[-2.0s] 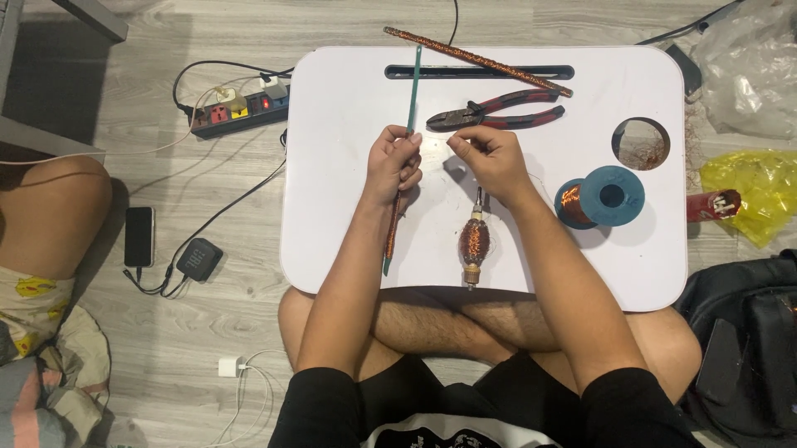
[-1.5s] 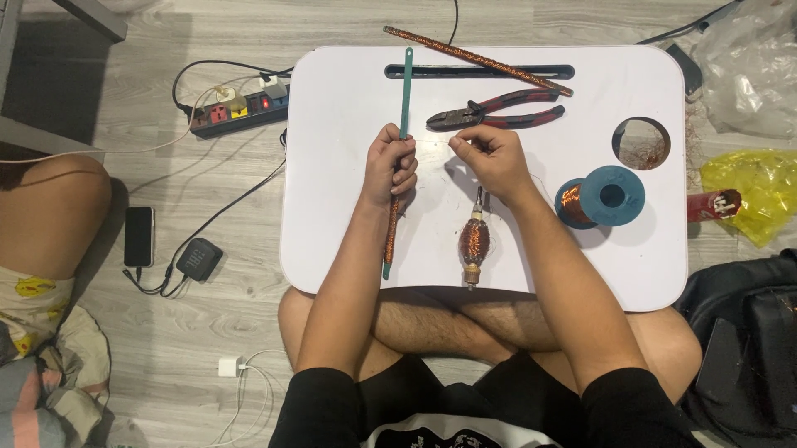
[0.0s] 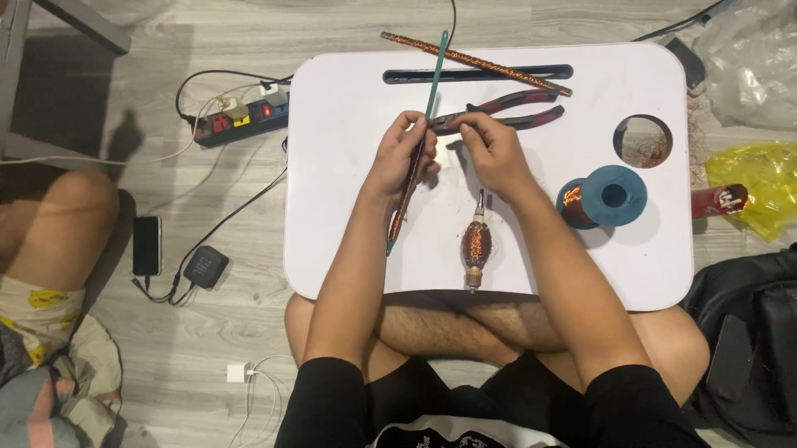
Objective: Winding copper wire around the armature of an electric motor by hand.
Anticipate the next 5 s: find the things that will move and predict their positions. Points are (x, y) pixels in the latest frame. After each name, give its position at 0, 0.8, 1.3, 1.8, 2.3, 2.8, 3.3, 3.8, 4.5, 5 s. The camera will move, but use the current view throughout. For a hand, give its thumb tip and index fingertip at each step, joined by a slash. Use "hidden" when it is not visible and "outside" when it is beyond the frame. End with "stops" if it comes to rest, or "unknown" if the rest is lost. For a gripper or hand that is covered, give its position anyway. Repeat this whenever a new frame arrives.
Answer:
left hand: (421, 118)/(424, 121) (417, 116)/(438, 122) (434, 128)/(428, 124) (432, 123)/(441, 127) (436, 132)/(431, 130) (444, 136)/(435, 126) (437, 127)/(442, 135) (444, 134)/(433, 129) stops

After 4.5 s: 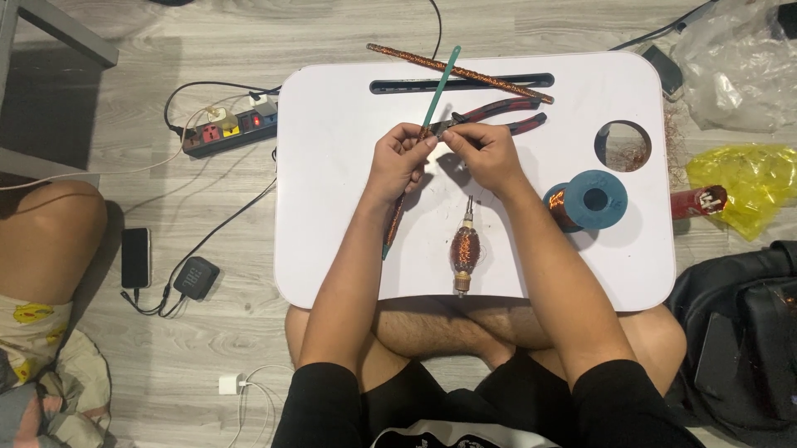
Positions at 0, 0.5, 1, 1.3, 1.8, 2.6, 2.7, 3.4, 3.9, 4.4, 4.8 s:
left hand: (429, 139)/(426, 137) (430, 138)/(422, 135) (420, 129)/(429, 131) (425, 137)/(423, 133) (425, 134)/(423, 138) (434, 144)/(429, 141) (434, 143)/(429, 140) (433, 137)/(436, 139) (432, 135)/(448, 148) (445, 148)/(441, 140) (437, 141)/(441, 137)

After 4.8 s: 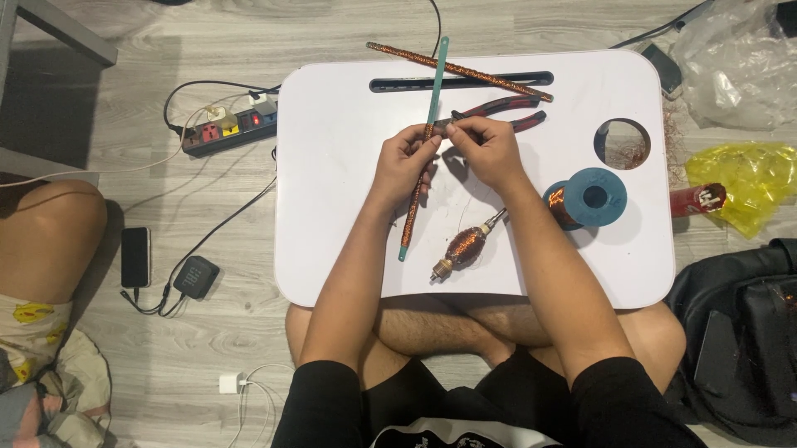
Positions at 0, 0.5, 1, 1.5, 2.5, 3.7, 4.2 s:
left hand: (436, 139)/(439, 135) (430, 132)/(442, 126) (424, 128)/(437, 119) (439, 136)/(433, 120) stops

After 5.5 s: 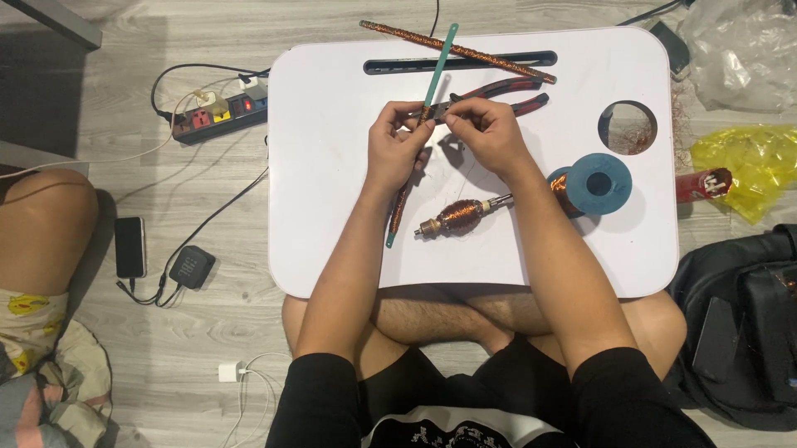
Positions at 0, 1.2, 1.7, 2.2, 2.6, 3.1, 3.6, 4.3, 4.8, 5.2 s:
motor armature with copper windings: (461, 217) (458, 207) (458, 207) (458, 207) (458, 207) (458, 207) (458, 207) (458, 199) (457, 191) (457, 191)
left hand: (430, 122)/(423, 107) (428, 124)/(425, 113) (422, 120)/(437, 119) (430, 126)/(426, 118) (427, 119)/(438, 120) (437, 132)/(426, 123) (429, 121)/(435, 126) (431, 128)/(431, 123) (431, 125)/(441, 125) (437, 129)/(432, 120)

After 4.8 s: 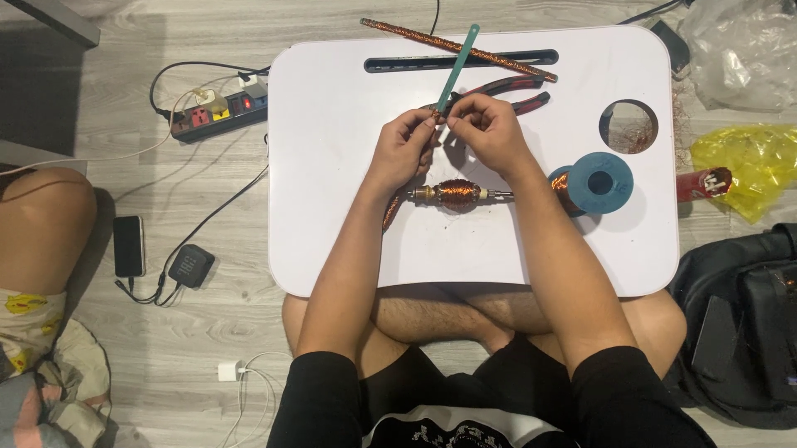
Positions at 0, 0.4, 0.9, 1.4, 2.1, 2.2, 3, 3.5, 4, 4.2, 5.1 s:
left hand: (431, 122)/(441, 122) (437, 125)/(432, 116) (429, 119)/(441, 123) (439, 129)/(434, 126) (440, 129)/(436, 128) (439, 127)/(439, 128) (434, 135)/(428, 118) (432, 132)/(433, 125) (438, 133)/(438, 126) (442, 140)/(433, 124) (432, 128)/(432, 121)
right hand: (448, 121)/(450, 118) (445, 124)/(446, 119) (445, 123)/(445, 120) (447, 125)/(446, 123) (445, 128)/(445, 123) (445, 127)/(445, 123) (440, 131)/(441, 124) (444, 131)/(443, 125) (447, 132)/(447, 137) (454, 139)/(447, 142) (444, 126)/(437, 124)

